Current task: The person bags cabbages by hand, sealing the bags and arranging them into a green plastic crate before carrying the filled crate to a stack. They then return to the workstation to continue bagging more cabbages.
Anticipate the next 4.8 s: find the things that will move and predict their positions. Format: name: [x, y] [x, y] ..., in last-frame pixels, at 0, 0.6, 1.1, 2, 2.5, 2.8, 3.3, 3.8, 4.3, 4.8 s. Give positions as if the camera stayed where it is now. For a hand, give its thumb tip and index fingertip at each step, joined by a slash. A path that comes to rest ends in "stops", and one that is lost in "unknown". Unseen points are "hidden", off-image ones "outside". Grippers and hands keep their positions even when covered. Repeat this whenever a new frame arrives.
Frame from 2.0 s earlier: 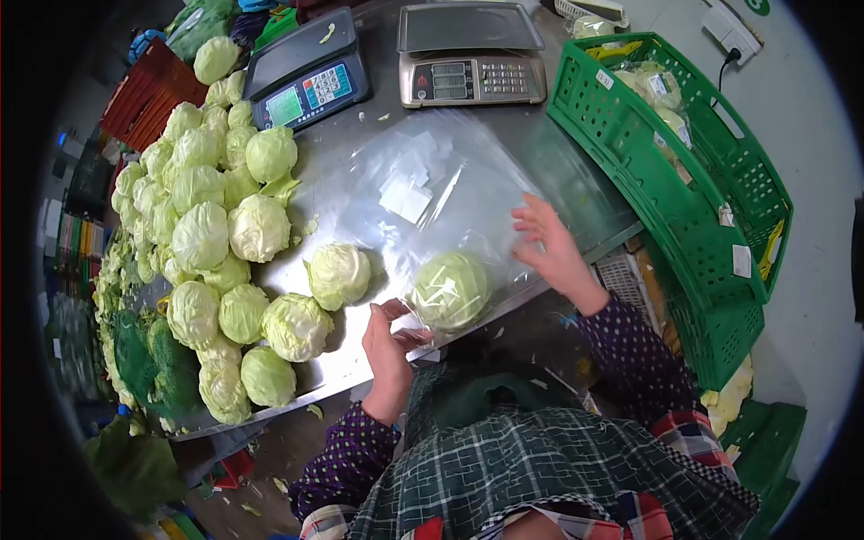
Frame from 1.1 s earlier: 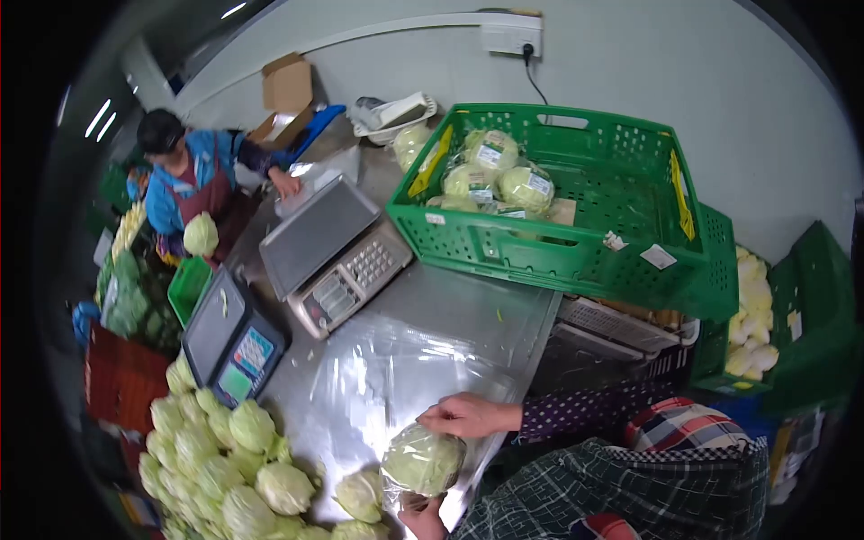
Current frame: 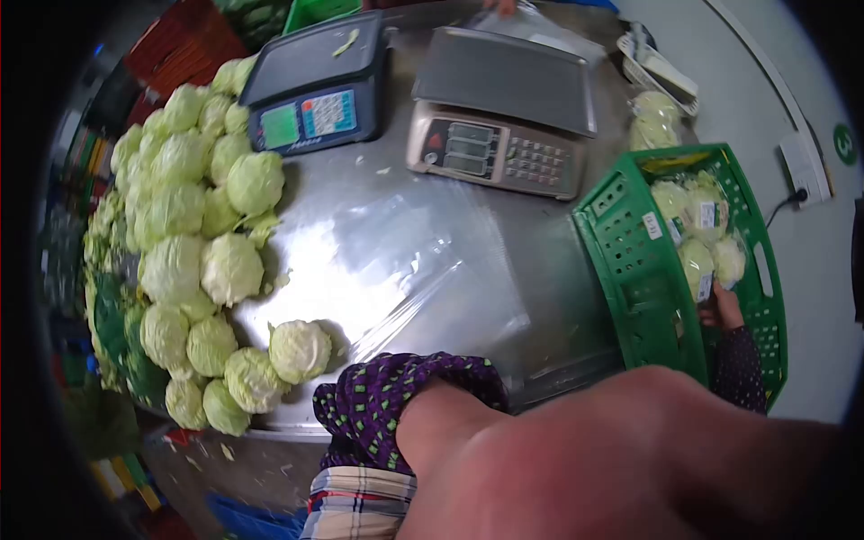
pale green cabbage: [165, 335] [165, 335] [163, 335] [434, 395] [527, 417] [493, 397] [474, 387] [473, 384] [466, 364] [443, 392]
clear plastic bag: hidden hidden hidden hidden [454, 330] [462, 321] [441, 335] [455, 357] [448, 355] [436, 394]
right hand: [718, 276]/[707, 294] [482, 329]/[474, 305] [307, 418]/[303, 397] [487, 354]/[419, 352] [589, 399]/[538, 386] [551, 358]/[500, 359] [512, 341]/[468, 340] [500, 389]/[513, 356] [496, 351]/[529, 333] [494, 354]/[502, 351]

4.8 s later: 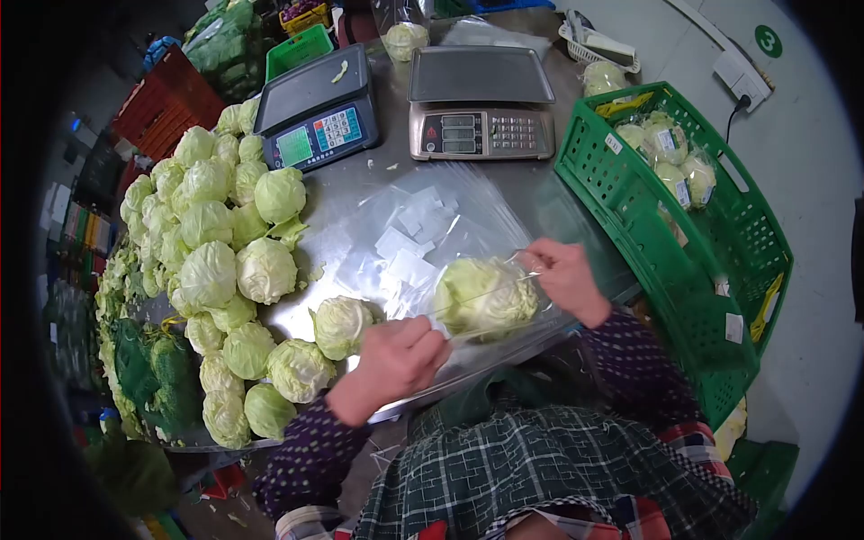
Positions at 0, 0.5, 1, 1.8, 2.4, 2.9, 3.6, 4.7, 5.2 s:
pale green cabbage: [485, 297] [439, 335] [467, 394] [448, 376] [439, 357] [443, 360] [715, 196] hidden hidden
clear plastic bag: [479, 294] [436, 327] [472, 411] [473, 402] [436, 354] [443, 360] [714, 196] hidden hidden
pale green cabbage: hidden hidden hidden [208, 342] [208, 342] [208, 342] hidden [188, 348] [343, 292]
left hand: [444, 342]/[430, 347] [322, 336]/[316, 336] [446, 458]/[444, 456] [424, 443]/[359, 369] [363, 337]/[379, 345] [400, 368]/[394, 368] [633, 290]/[643, 259] [198, 348]/[170, 356] [316, 342]/[288, 320]
right hand: [519, 253]/[525, 255] [525, 288]/[541, 283] [514, 443]/[507, 426] [569, 390]/[569, 361] [493, 307]/[491, 293] [474, 331]/[470, 320] [745, 231]/[740, 213] [218, 311]/[240, 325] [367, 241]/[337, 267]

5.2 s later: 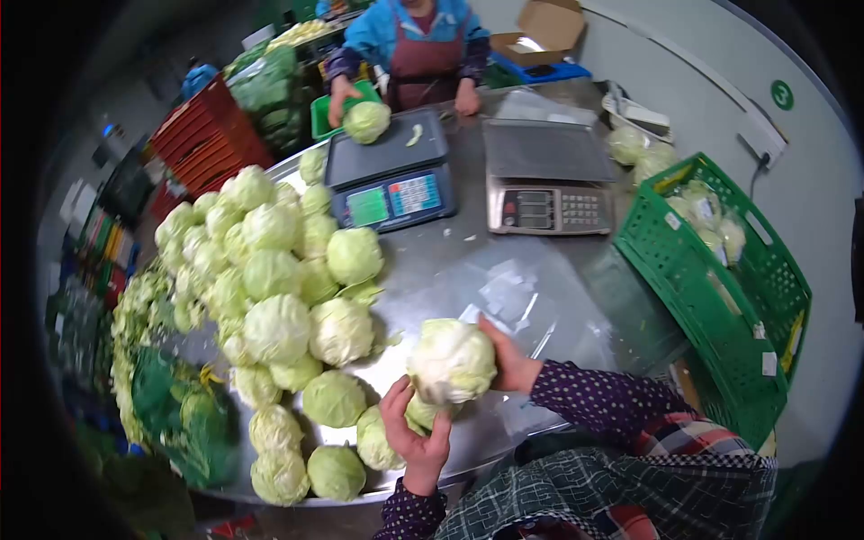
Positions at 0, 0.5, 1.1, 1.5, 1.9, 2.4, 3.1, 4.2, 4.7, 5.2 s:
pale green cabbage: [451, 360] [656, 344] [613, 381] [597, 384] [587, 381] [575, 360] [575, 375] [581, 443] [584, 446] [564, 438]
clear plastic bag: hidden [555, 365] [572, 350] [569, 350] [566, 356] [561, 345] [579, 362] [600, 450] [597, 456] [579, 459]
left hand: [439, 410]/[411, 390] [542, 388]/[538, 364] [559, 379]/[563, 366] [551, 398]/[559, 375] [580, 403]/[601, 358] [616, 398]/[641, 370] [562, 396]/[554, 394] [569, 514]/[568, 514] [565, 513]/[560, 518] [556, 525]/[556, 505]
right hand: [479, 313]/[440, 336] [695, 306]/[653, 296] [631, 341]/[594, 357] [609, 339]/[577, 348] [607, 382]/[595, 348] [593, 361]/[602, 334] [621, 304]/[619, 308] [676, 406]/[675, 399] [588, 523]/[600, 511] [679, 449]/[677, 441]

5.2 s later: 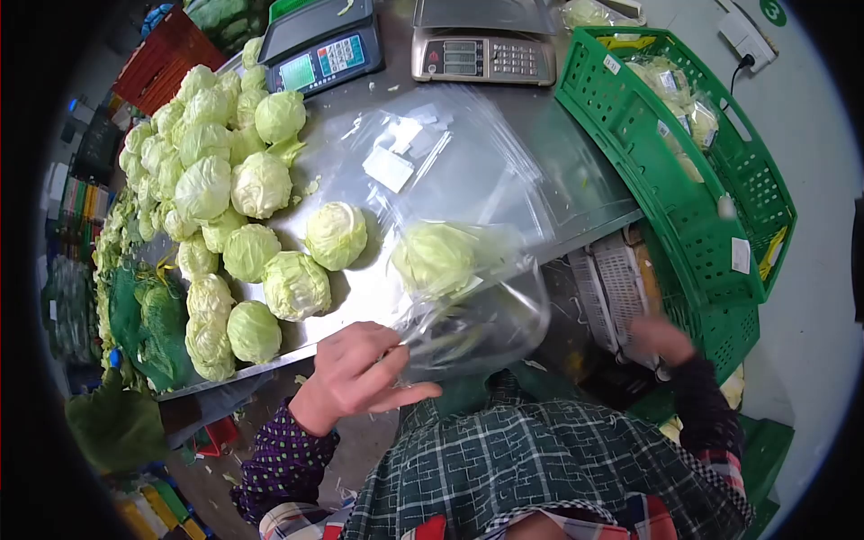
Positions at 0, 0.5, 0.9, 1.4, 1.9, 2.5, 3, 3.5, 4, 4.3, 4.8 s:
pale green cabbage: [436, 261] [410, 255] [405, 249] [453, 237] [453, 260] [671, 94] [715, 161] [718, 173] stops
clear plastic bag: [459, 294] [408, 266] [409, 248] [452, 237] [453, 262] [665, 95] [715, 162] [718, 173] stops
cabbage in clear bag: [611, 32] [611, 32] [611, 32] [611, 32] [611, 32] [611, 32] [611, 32] [611, 32] [602, 14] outside [755, 161]
left hand: [429, 388]/[409, 346] [389, 329]/[314, 242] [335, 262]/[354, 258] [385, 233]/[398, 247] [417, 274]/[414, 289] [582, 88]/[574, 87] [773, 173]/[768, 170] [605, 18]/[586, 31] outside/[581, 19] outside [715, 35]/[704, 47]
right hand: [627, 338]/[625, 328] [441, 236]/[416, 199] [470, 195]/[465, 194] [510, 178]/[516, 177] [484, 238]/[486, 234] [676, 143]/[695, 84] [740, 166]/[714, 182] [677, 8]/[681, 9] outside/[602, 9] outside [779, 184]/[751, 183]

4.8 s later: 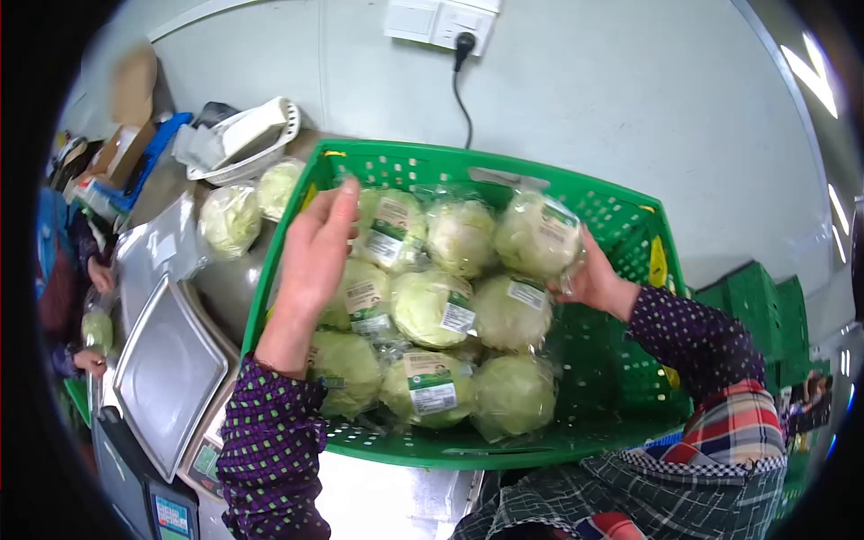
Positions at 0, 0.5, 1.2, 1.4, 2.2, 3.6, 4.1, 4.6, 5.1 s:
cabbage in clear bag: [537, 234] [524, 198] stops
cabbage in clear bag: [229, 219] [237, 216] [222, 221] [211, 212] [279, 246] [592, 332] stops
cabbage in clear bag: [281, 189] [281, 189] [281, 189] [281, 189] [281, 189] [281, 189] [289, 202] [219, 204] [521, 198]
left hand: [356, 184]/[358, 196] [194, 234]/[202, 253] [179, 241]/[191, 238] [170, 200]/[193, 187] [228, 270]/[254, 260] [161, 199]/[196, 190] [252, 239]/[273, 246] [135, 258]/[180, 220] [574, 105]/[505, 0]
right hand: [586, 227]/[547, 252] [283, 143]/[286, 115] [181, 226]/[205, 219] [158, 177]/[170, 193] [214, 254]/[241, 230] [344, 142]/[357, 140] [245, 136]/[281, 145] [189, 86]/[213, 127] [549, 104]/[488, 124]

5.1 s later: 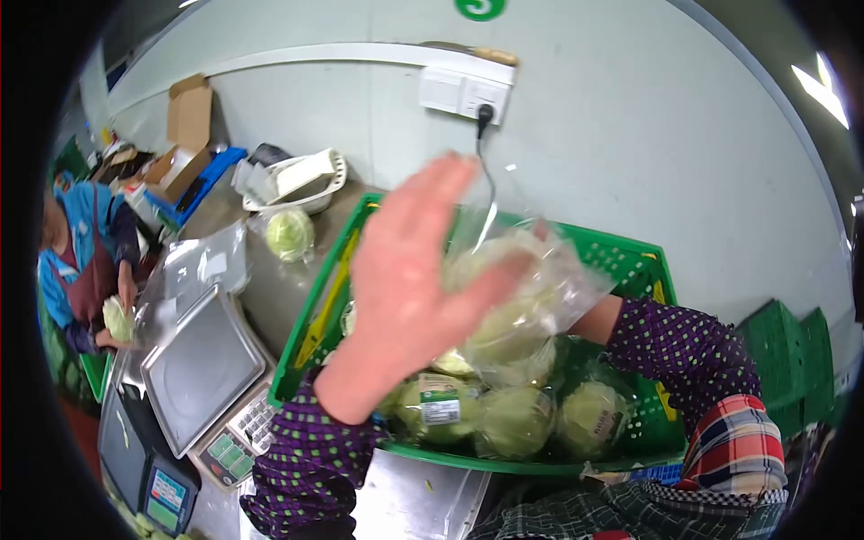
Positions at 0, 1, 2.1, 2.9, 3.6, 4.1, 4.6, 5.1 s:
cabbage in clear bag: [513, 297] [484, 366] [480, 367] [481, 366] [481, 364] [483, 361] [593, 351] [594, 352]
left hand: [513, 255]/[462, 164] [408, 300]/[451, 290] [404, 323]/[403, 331] [410, 328]/[407, 330] [384, 301]/[385, 311] [447, 341]/[443, 352] [583, 347]/[565, 345] [265, 235]/[242, 232]
right hand: [541, 216]/[484, 237] [542, 343]/[520, 343] [438, 322]/[435, 320] [456, 309]/[451, 302] [466, 310]/[461, 290] [510, 315]/[506, 328] [597, 330]/[601, 327] [601, 306]/[606, 295]

